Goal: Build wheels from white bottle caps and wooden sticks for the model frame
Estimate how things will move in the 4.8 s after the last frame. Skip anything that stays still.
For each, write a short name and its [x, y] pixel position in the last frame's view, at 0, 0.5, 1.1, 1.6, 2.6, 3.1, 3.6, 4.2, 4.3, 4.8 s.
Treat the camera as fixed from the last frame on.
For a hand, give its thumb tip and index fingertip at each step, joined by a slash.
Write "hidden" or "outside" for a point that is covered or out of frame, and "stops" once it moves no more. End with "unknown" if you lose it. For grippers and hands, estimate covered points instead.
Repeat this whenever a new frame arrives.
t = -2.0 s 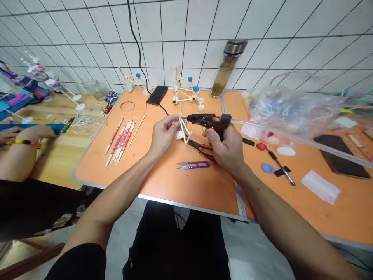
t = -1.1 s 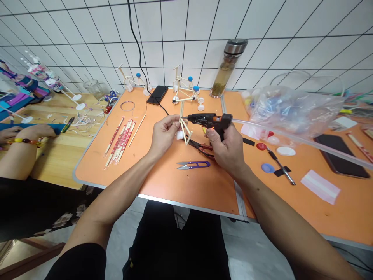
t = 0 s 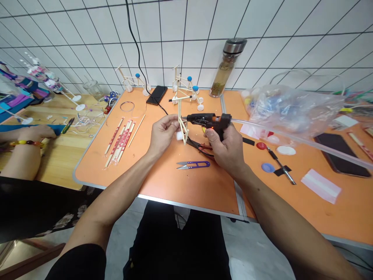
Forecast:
black hot glue gun: [210, 121] [209, 121] [209, 122] [206, 124] [202, 127] stops
left hand: [183, 120]/[181, 119] [181, 119]/[177, 116] [180, 117]/[178, 117] [176, 122]/[176, 119] [179, 127]/[180, 122] stops
right hand: [207, 129]/[208, 127] [206, 130]/[207, 128] [205, 130]/[207, 128] [202, 132]/[205, 131] stops

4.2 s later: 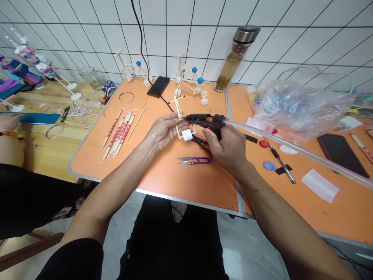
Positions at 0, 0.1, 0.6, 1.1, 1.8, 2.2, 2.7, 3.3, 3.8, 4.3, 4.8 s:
black hot glue gun: [206, 121] [206, 121] [208, 120] [213, 117] [217, 119] [218, 118] [212, 121] stops
right hand: [203, 129]/[206, 130] [204, 129]/[205, 130] [204, 128]/[206, 128] [209, 126]/[210, 126] [212, 127]/[212, 128] [213, 127]/[213, 129] [207, 130]/[208, 128] stops

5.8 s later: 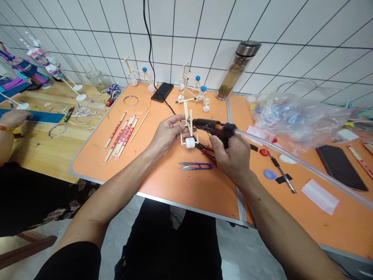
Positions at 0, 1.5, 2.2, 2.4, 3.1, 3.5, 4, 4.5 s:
black hot glue gun: [214, 128] [217, 127] [231, 114] [232, 114] [226, 120] [227, 120] [235, 114] [234, 120]
wooden stick model frame with white cap wheel: [189, 124] [189, 125] [183, 125] [183, 124] [178, 123] stops
left hand: [190, 126]/[188, 118] [190, 126]/[189, 118] [186, 123]/[183, 116] [185, 123]/[182, 116] [180, 122]/[177, 117] stops
right hand: [211, 136]/[211, 136] [211, 136]/[214, 137] [229, 119]/[225, 124] [232, 119]/[226, 123] [224, 127]/[215, 124] [225, 126]/[216, 122] [236, 118]/[227, 120] [229, 128]/[230, 123]

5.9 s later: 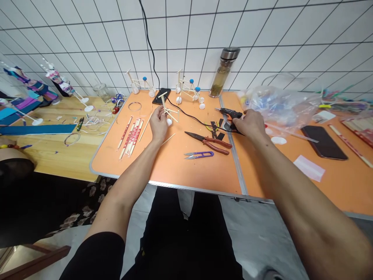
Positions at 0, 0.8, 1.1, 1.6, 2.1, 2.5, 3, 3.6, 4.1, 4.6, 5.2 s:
wooden stick model frame with white cap wheel: [167, 111] [170, 113] [173, 114] [174, 113] [175, 113] [176, 113] [177, 113] stops
left hand: [166, 112]/[166, 106] [169, 111]/[168, 108] [170, 113]/[170, 108] [170, 117]/[170, 110] [169, 121]/[167, 119] [168, 121]/[167, 123] [168, 121]/[167, 122] [170, 121]/[168, 120] [156, 119]/[159, 115] [152, 120]/[156, 118] [152, 118]/[155, 117]
right hand: [234, 120]/[238, 116] [181, 123]/[179, 125] [184, 123]/[181, 125] [186, 122]/[183, 123] [187, 122]/[183, 124] [188, 123]/[183, 123] [195, 121]/[189, 119] [209, 114]/[205, 110] [228, 119]/[221, 118] [218, 125]/[211, 125] [218, 124]/[211, 126]

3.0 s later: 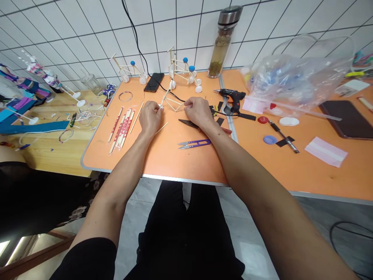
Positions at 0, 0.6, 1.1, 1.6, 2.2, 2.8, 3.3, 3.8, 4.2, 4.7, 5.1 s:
short wooden stick: [160, 129] [160, 129] [160, 129] [160, 129] [160, 129] [160, 129] [160, 129] [170, 126] [176, 123] [191, 128] [197, 122]
left hand: [160, 110]/[159, 111] [162, 110]/[160, 108] [146, 109]/[148, 103] [142, 110]/[145, 107] [141, 108]/[144, 106] [143, 109]/[146, 105] [157, 120]/[154, 122] [164, 129]/[163, 130] [168, 129]/[168, 130] [186, 134]/[186, 132] [188, 127]/[179, 133]
right hand: [189, 107]/[183, 106] [204, 97]/[199, 94] [226, 101]/[219, 101] [214, 109]/[207, 110] [214, 108]/[207, 111] [218, 107]/[211, 108] [219, 109]/[213, 109] [217, 108]/[211, 111] [213, 110]/[206, 111] [192, 127]/[188, 129] [207, 120]/[208, 125]

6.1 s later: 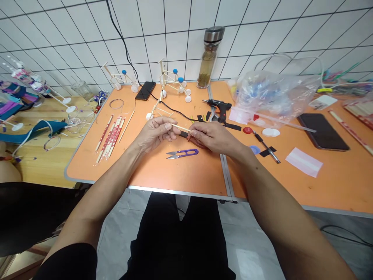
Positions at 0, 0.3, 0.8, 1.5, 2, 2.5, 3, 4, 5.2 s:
short wooden stick: [181, 128] [183, 125] [192, 127] [190, 129] [193, 127] [197, 129] [196, 129] [187, 130] [190, 133]
left hand: [175, 125]/[174, 125] [177, 122]/[170, 126] [188, 136]/[180, 141] [190, 137]/[187, 143] [190, 134]/[184, 143] [194, 141]/[183, 147] [194, 145]/[188, 143] [182, 131]/[176, 135] [190, 139]/[181, 143]
right hand: [190, 132]/[192, 140] [193, 124]/[195, 129] [202, 112]/[202, 118] [196, 116]/[195, 122] [203, 110]/[204, 118] [208, 102]/[208, 117] [203, 105]/[203, 117] [198, 130]/[196, 133] [199, 128]/[197, 131]

